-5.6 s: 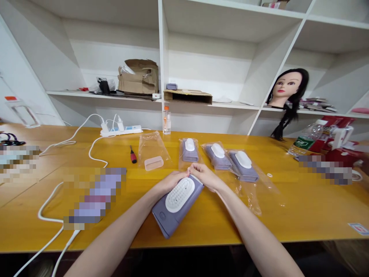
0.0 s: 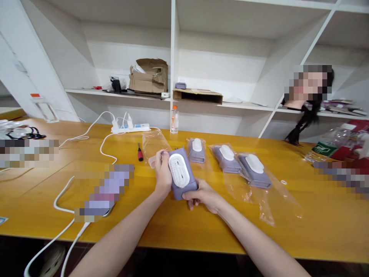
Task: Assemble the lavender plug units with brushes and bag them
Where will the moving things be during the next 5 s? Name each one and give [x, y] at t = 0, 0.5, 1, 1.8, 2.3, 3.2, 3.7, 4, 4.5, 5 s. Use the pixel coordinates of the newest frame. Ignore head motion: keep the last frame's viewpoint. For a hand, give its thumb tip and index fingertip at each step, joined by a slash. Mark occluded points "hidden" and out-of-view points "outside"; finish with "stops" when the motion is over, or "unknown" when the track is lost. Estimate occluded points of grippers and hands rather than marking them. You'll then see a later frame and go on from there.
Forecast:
lavender unit with white brush: [182, 174] [184, 176] [183, 176] [183, 180] [197, 159] [195, 160] [203, 166] [205, 167] [204, 166] [194, 177]
left hand: [166, 152]/[169, 154] [168, 153]/[171, 153] [173, 151]/[189, 155] [174, 152]/[189, 156] [189, 165]/[192, 156] [196, 174]/[191, 153] [202, 182]/[201, 171] [203, 183]/[202, 167] [197, 181]/[199, 164] [189, 170]/[190, 160]
right hand: [183, 198]/[182, 187] [182, 199]/[185, 192] [184, 197]/[188, 197] [185, 207]/[187, 202] [193, 176]/[193, 178] [205, 165]/[195, 177] [214, 158]/[202, 160] [214, 159]/[204, 159] [220, 157]/[209, 154] [213, 191]/[201, 166]

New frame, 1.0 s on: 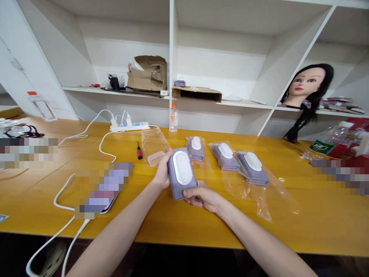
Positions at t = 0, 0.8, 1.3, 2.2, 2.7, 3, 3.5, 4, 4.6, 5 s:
lavender unit with white brush: [182, 173] [182, 178] [196, 157] [194, 157] [202, 163] [204, 164] [203, 164] [193, 175] stops
left hand: [172, 149]/[188, 153] [173, 150]/[188, 154] [189, 163]/[191, 154] [195, 172]/[190, 151] [201, 180]/[200, 169] [202, 180]/[201, 165] [196, 178]/[198, 162] [188, 168]/[190, 158] stops
right hand: [183, 194]/[187, 194] [184, 204]/[186, 199] [192, 173]/[192, 175] [204, 163]/[194, 175] [213, 156]/[202, 158] [213, 157]/[203, 157] [219, 155]/[208, 152] [211, 188]/[199, 163] stops

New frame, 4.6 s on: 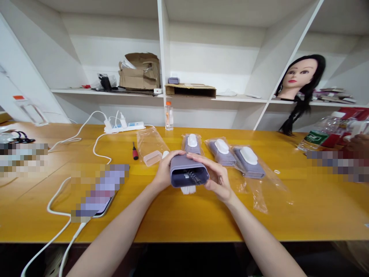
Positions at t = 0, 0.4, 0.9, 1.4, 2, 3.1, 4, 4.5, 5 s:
lavender unit with white brush: [189, 171] [189, 171] [195, 158] [197, 154] [196, 156] [201, 163] [202, 163] [196, 155] [188, 164]
left hand: [184, 166]/[185, 155] [184, 166]/[185, 156] [187, 172]/[183, 150] [180, 160]/[180, 148] [179, 162]/[179, 150] [193, 182]/[195, 165] [199, 188]/[196, 173] [188, 169]/[184, 161] [177, 162]/[176, 148]
right hand: [206, 183]/[193, 159] [206, 183]/[194, 159] [215, 161]/[208, 151] [218, 152]/[215, 149] [220, 152]/[216, 148] [225, 151]/[219, 147] [222, 154]/[213, 147] [205, 167]/[218, 144] [187, 199]/[199, 149]

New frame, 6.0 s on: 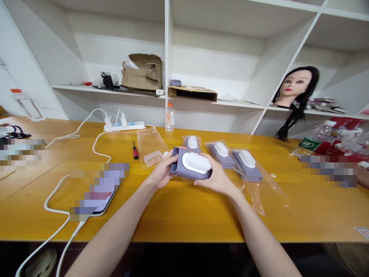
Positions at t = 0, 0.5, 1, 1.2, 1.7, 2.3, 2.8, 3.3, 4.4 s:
lavender unit with white brush: [191, 165] [192, 168] [192, 166] [194, 169] [195, 170] [194, 170] [191, 170] [198, 168] [196, 170]
left hand: [182, 157]/[186, 147] [185, 169]/[187, 153] [184, 165]/[189, 154] [186, 166]/[190, 155] [187, 166]/[192, 158] [185, 167]/[191, 161] [183, 166]/[188, 156] [181, 166]/[190, 151] [190, 172]/[192, 157]
right hand: [195, 183]/[198, 154] [197, 186]/[197, 157] [197, 185]/[198, 152] [198, 187]/[198, 156] [199, 187]/[198, 158] [198, 187]/[197, 160] [197, 187]/[195, 156] [203, 185]/[200, 155] [199, 190]/[197, 157]

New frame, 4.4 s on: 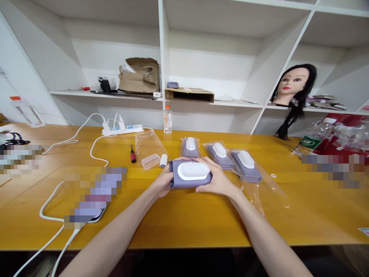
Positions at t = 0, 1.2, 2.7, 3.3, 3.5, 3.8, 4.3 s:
lavender unit with white brush: [191, 173] [186, 175] [160, 143] [158, 147] stops
left hand: [186, 174]/[188, 159] [179, 168]/[185, 160] [164, 156]/[168, 156] [164, 157]/[168, 157] [168, 159]/[171, 159] [183, 171]/[181, 153] [180, 162]/[183, 164]
right hand: [195, 193]/[193, 159] [194, 193]/[192, 159] [159, 150]/[170, 143] [167, 147]/[169, 144] [179, 148]/[177, 145] [196, 158]/[196, 148] [204, 155]/[199, 151]

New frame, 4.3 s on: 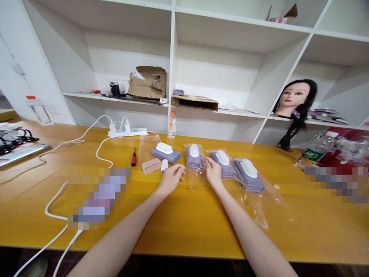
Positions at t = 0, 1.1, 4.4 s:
lavender unit with white brush: [194, 155] [162, 156] [189, 179]
clear plastic bag: [194, 166] [184, 170] [201, 159]
left hand: [184, 167]/[186, 170] [155, 151]/[163, 147] unknown
right hand: [207, 161]/[202, 157] [210, 195]/[207, 186] [198, 185]/[198, 177]

